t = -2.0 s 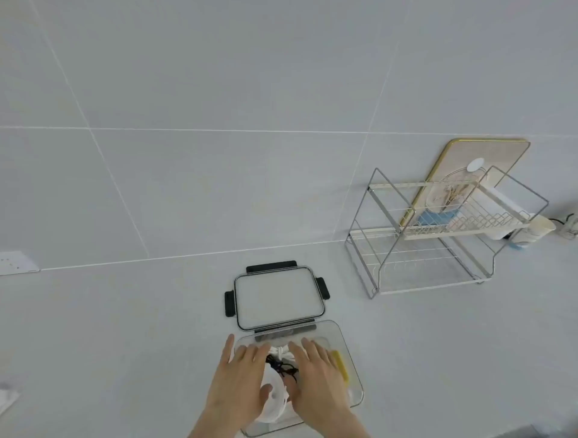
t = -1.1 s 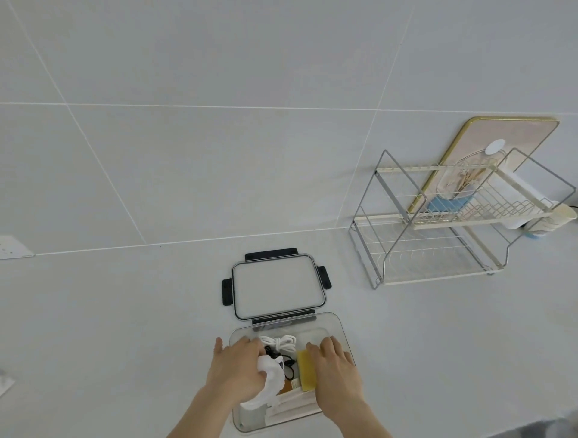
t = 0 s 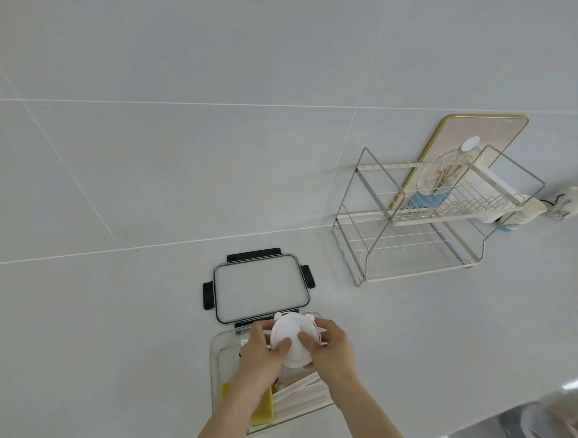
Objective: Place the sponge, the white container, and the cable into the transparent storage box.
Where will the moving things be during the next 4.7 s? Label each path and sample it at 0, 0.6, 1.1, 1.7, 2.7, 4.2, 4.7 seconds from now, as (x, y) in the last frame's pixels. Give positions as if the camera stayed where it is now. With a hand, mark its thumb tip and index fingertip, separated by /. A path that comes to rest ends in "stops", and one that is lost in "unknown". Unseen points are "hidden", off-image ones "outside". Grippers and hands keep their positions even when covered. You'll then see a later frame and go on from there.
yellow sponge: (249, 404) (249, 404) (249, 404) (249, 404) (268, 410) (253, 403) (253, 397)
round white container: (295, 340) (300, 352) (301, 353) (298, 354) (299, 352) (305, 353) (305, 353)
coiled white cable: (245, 344) (245, 344) (245, 344) (245, 344) (245, 344) (242, 358) (246, 342)
coiled black cable: (263, 360) (263, 360) (263, 360) (263, 360) (263, 360) hidden (249, 355)
left hand: (289, 340)/(276, 324) (293, 353)/(283, 342) (299, 351)/(280, 340) (302, 382)/(297, 378) (265, 385)/(277, 370) (244, 417)/(248, 367) (242, 418)/(248, 373)
right hand: (301, 338)/(308, 323) (331, 337)/(328, 331) (331, 337)/(326, 339) (326, 362)/(307, 342) (310, 373)/(300, 362) (260, 367)/(248, 352) (266, 346)/(250, 332)

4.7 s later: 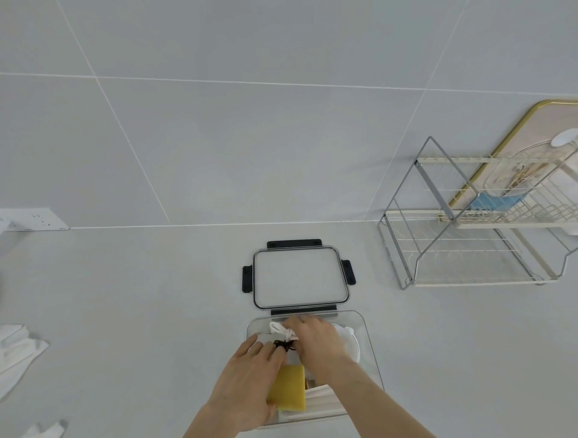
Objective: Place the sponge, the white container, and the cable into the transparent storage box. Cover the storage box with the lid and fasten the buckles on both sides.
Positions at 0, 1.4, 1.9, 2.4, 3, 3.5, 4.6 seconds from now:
yellow sponge: (286, 387) (281, 340) (277, 343) (288, 340) (274, 346) stops
coiled white cable: (283, 331) (288, 376) (282, 389) stops
coiled black cable: (284, 345) (281, 389) (283, 404) stops
left hand: (274, 406)/(282, 363) (268, 391)/(290, 353) (256, 432)/(266, 398) (284, 397)/(296, 371) (295, 400)/(308, 378) (264, 269)/(262, 261) (292, 278)/(281, 260)
right hand: (301, 338)/(286, 321) (291, 385)/(283, 366) (290, 395)/(278, 380) (342, 357)/(334, 343) (340, 401)/(340, 383) (361, 284)/(358, 280) (357, 274)/(351, 269)

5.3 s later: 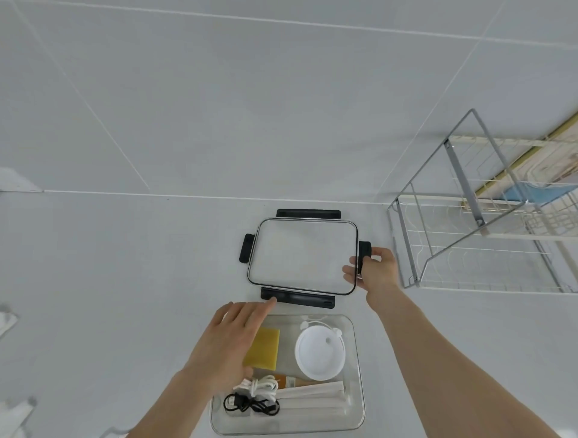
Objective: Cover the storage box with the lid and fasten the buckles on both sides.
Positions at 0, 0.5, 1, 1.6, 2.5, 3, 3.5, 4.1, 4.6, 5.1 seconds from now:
clear lid with black buckles: (304, 256) (306, 255) (304, 228) (239, 288) (287, 389) (288, 379) (288, 378) (289, 361) stops
left hand: (257, 372)/(273, 298) (257, 372)/(267, 305) (212, 252)/(208, 251) (133, 256)/(177, 288) (208, 370)/(207, 367) (209, 362)/(205, 360) (206, 362)/(204, 366) (220, 348)/(215, 341) (221, 348)/(210, 344) (217, 344)/(213, 341)
right hand: (367, 263)/(366, 252) (370, 265)/(368, 252) (387, 237)/(379, 223) (368, 282)/(367, 279) (370, 376)/(374, 366) (370, 366)/(373, 359) (371, 365)/(370, 354) (359, 354)/(361, 341) (357, 356)/(357, 343) (362, 354)/(366, 376)

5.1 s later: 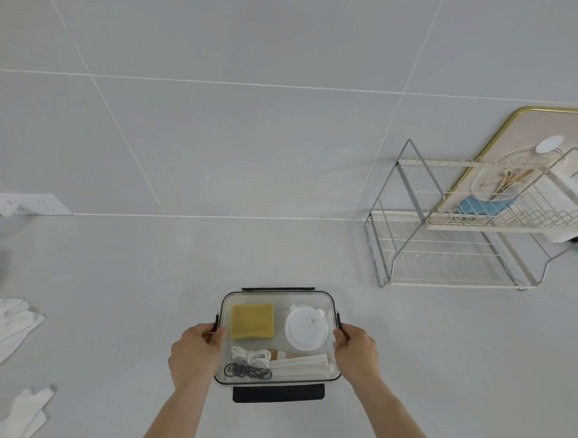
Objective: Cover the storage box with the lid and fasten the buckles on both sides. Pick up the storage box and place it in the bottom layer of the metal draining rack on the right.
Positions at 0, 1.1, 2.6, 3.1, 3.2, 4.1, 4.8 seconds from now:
yellow sponge: (252, 321) (252, 321) (252, 321) (254, 311) (254, 304) (257, 204) (387, 285)
round white container: (306, 328) (306, 328) (306, 328) (307, 318) (307, 311) (329, 218) (458, 311)
coiled white cable: (251, 357) (251, 357) (251, 357) (253, 345) (253, 337) (254, 241) (384, 327)
coiled black cable: (247, 371) (247, 371) (247, 371) (248, 358) (248, 351) (233, 250) (381, 342)
clear lid with black buckles: (277, 337) (278, 326) (279, 327) (279, 326) (279, 319) (293, 214) (427, 309)
transparent storage box: (277, 340) (277, 340) (277, 340) (279, 327) (279, 321) (288, 222) (432, 318)
left hand: (219, 326)/(216, 326) (284, 381)/(289, 323) (237, 315)/(214, 315) (245, 327)/(234, 333) (245, 320)/(234, 325) (238, 208)/(234, 219) (378, 288)/(352, 289)
right hand: (342, 335)/(345, 350) (280, 299)/(282, 271) (321, 319)/(339, 312) (322, 333)/(328, 327) (321, 325)/(328, 320) (356, 218)/(365, 218) (499, 330)/(494, 331)

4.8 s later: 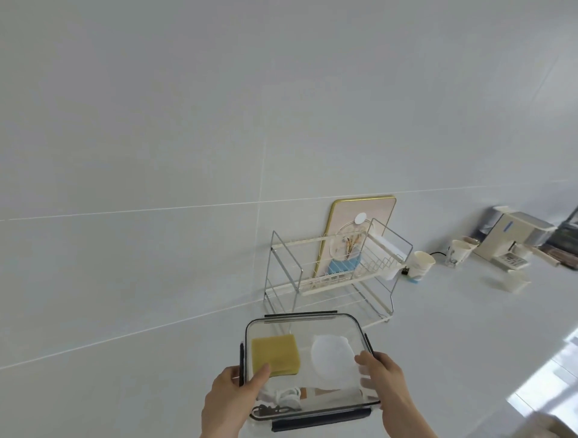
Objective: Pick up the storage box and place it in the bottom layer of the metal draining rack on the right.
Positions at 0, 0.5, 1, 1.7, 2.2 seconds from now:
yellow sponge: (275, 356) (332, 325) (317, 302) (313, 294) (307, 292)
round white container: (333, 358) (372, 320) (352, 298) (346, 289) (340, 287)
coiled white cable: (280, 396) (344, 350) (328, 321) (323, 310) (323, 309)
coiled black cable: (274, 410) (379, 332) (363, 291) (362, 277) (356, 281)
clear lid with black buckles: (309, 365) (357, 329) (337, 304) (332, 295) (326, 293)
transparent storage box: (309, 371) (358, 333) (338, 307) (333, 297) (327, 296)
left hand: (267, 361)/(249, 371) (334, 338)/(316, 343) (328, 316)/(305, 323) (334, 327)/(318, 317) (326, 332)/(322, 302)
right hand: (358, 361)/(356, 364) (388, 322)/(387, 323) (362, 300)/(361, 298) (350, 301)/(357, 288) (342, 317)/(342, 289)

